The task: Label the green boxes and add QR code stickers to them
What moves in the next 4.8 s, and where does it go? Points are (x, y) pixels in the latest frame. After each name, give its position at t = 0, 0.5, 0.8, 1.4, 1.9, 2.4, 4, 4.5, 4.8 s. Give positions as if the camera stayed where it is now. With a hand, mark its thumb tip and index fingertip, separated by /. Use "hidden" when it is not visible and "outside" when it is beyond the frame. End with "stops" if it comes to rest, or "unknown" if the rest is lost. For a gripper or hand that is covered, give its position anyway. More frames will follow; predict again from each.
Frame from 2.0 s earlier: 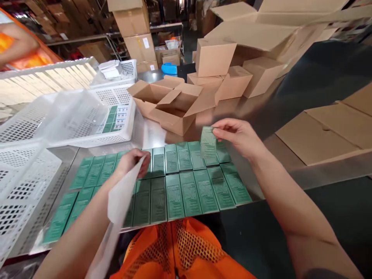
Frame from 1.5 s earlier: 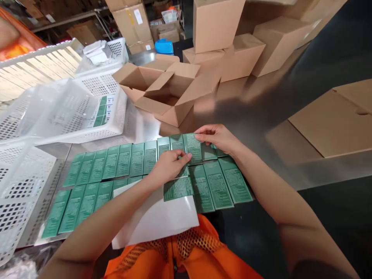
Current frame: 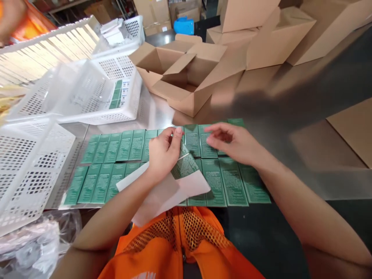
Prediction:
white label backing sheet: (166, 192) (172, 200) (172, 192) (198, 202) (201, 199) (197, 200) hidden (206, 182) (213, 187)
green label: (186, 167) (185, 166) (257, 161) (229, 138) (226, 137) (225, 138) (229, 129) stops
green label: hidden (180, 145) (182, 147) (214, 165) (215, 163) (211, 165) (280, 130) (253, 134) (247, 136)
left hand: (181, 127)/(182, 136) (168, 121)/(172, 131) (184, 123)/(186, 130) (223, 146)/(218, 155) (221, 147)/(216, 156) (221, 149)/(209, 155) unknown
right hand: (204, 140)/(203, 131) (204, 169)/(193, 174) (249, 145)/(257, 141) (230, 126)/(232, 125) (225, 129)/(228, 128) (226, 134)/(230, 112) (309, 114)/(300, 117) (262, 117)/(260, 118) (248, 122)/(250, 125)

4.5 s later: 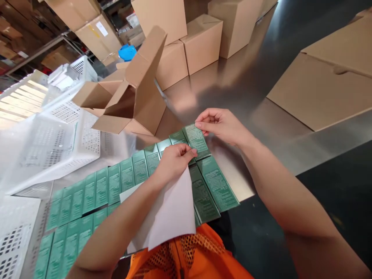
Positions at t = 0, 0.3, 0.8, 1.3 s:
white label backing sheet: (166, 209) (176, 212) (179, 214) (181, 210)
right hand: (192, 126)/(197, 124) (193, 129)/(197, 130) stops

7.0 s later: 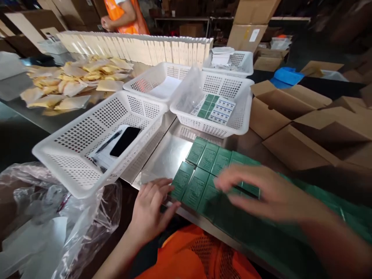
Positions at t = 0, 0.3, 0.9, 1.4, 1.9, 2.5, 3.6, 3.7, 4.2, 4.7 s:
green box: (181, 181) (182, 180) (176, 172) (173, 180) stops
green box: (195, 188) (195, 188) (195, 188) (195, 190) (184, 180) (182, 183) stops
green box: (208, 157) (208, 157) (208, 157) (208, 157) (197, 152) stops
green box: (210, 198) (210, 198) (210, 198) (210, 198) (210, 198) (210, 199) (193, 187) stops
green box: (221, 162) (221, 162) (221, 162) (221, 162) (221, 162) (221, 164) (206, 156) stops
green box: (225, 209) (225, 209) (225, 209) (225, 209) (225, 209) (225, 209) (226, 203) (215, 197) (203, 191) (208, 193)
green box: (236, 160) (236, 160) (236, 160) (236, 160) (236, 160) (236, 160) (233, 171) (224, 165) (216, 161) (215, 165)
left hand: (177, 206)/(174, 190) (181, 200)/(174, 176) (164, 193)/(178, 184) (184, 210)/(189, 199) (173, 204)/(185, 202) (200, 218)/(209, 211) (216, 234)/(227, 227) (209, 231)/(218, 225) (199, 222)/(206, 212) (217, 215)/(229, 206)
right hand: (216, 170)/(207, 160) (199, 148)/(196, 135) (195, 150)/(194, 136) (210, 157)/(210, 146) (201, 159)/(202, 141) (222, 166)/(222, 151) (234, 171)/(232, 154) (227, 168)/(226, 151) (217, 166)/(219, 146) (242, 196)/(243, 162)

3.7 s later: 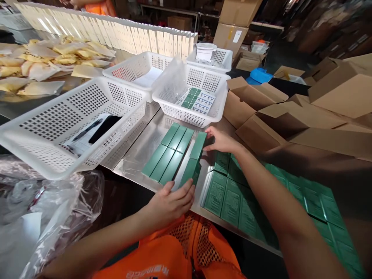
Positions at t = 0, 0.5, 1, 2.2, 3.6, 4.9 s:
green box: (191, 174) (181, 171) stops
green box: (216, 193) (216, 193) (216, 193) (186, 178) stops
green box: (221, 161) (221, 161) (221, 161) (200, 154) (208, 153) (208, 153)
green box: (231, 203) (231, 203) (231, 203) (231, 203) (206, 183) (198, 181)
green box: (235, 170) (235, 170) (235, 170) (235, 170) (219, 158) (238, 163)
green box: (248, 213) (248, 213) (248, 213) (248, 213) (248, 213) (209, 185)
green box: hidden (250, 169) (250, 169) (250, 169) (250, 169) (227, 162)
left hand: (184, 200)/(192, 196) (177, 196)/(183, 188) (190, 186)/(200, 178) (208, 144)/(204, 139) (220, 147)/(219, 143) (224, 149)/(219, 145)
right hand: (203, 151)/(203, 136) (195, 151)/(198, 133) (212, 170)/(213, 142) (183, 193)/(187, 184) (205, 201)/(204, 195) (206, 204)/(207, 195)

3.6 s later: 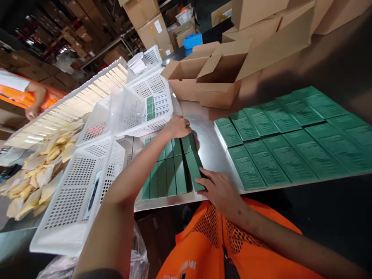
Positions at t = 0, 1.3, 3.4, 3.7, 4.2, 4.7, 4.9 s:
green box: (188, 143) (196, 139) (196, 139) (196, 139) (196, 139) hidden hidden
green box: (246, 167) (199, 170) (201, 170) (201, 170) hidden hidden hidden
green box: (229, 132) (196, 141) (227, 130) (227, 130) (227, 130) hidden hidden
green box: (288, 159) (288, 159) (250, 159) (266, 161) stops
green box: (260, 120) (260, 120) (210, 133) (214, 134) (214, 134) hidden hidden
green box: (310, 153) (310, 153) (310, 153) (310, 153) (302, 147) (232, 161) (227, 161)
green box: (280, 115) (280, 115) (280, 115) (280, 115) (277, 120) (219, 132) (216, 132)
right hand: (202, 186)/(198, 182) (203, 189)/(201, 180) (234, 180)/(224, 169) (258, 183)/(249, 163) (325, 178)/(297, 171) (241, 181)/(232, 169) (244, 180)/(231, 169)

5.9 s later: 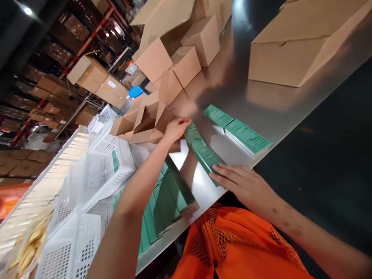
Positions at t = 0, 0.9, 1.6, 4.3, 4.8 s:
green box: (210, 163) (184, 185) hidden (208, 152) (208, 152)
green box: (194, 137) (170, 162) hidden (187, 134) (187, 134)
green box: (248, 136) (248, 136) (237, 137) (199, 149) (199, 149)
green box: (219, 116) (219, 116) (214, 118) (195, 127) (195, 127)
left hand: (187, 121)/(188, 123) (173, 149)/(169, 148) (207, 107)/(209, 108) unknown
right hand: (226, 179)/(208, 175) (194, 200)/(186, 188) (256, 156)/(238, 147) (202, 120)/(206, 120) (203, 115)/(209, 114)

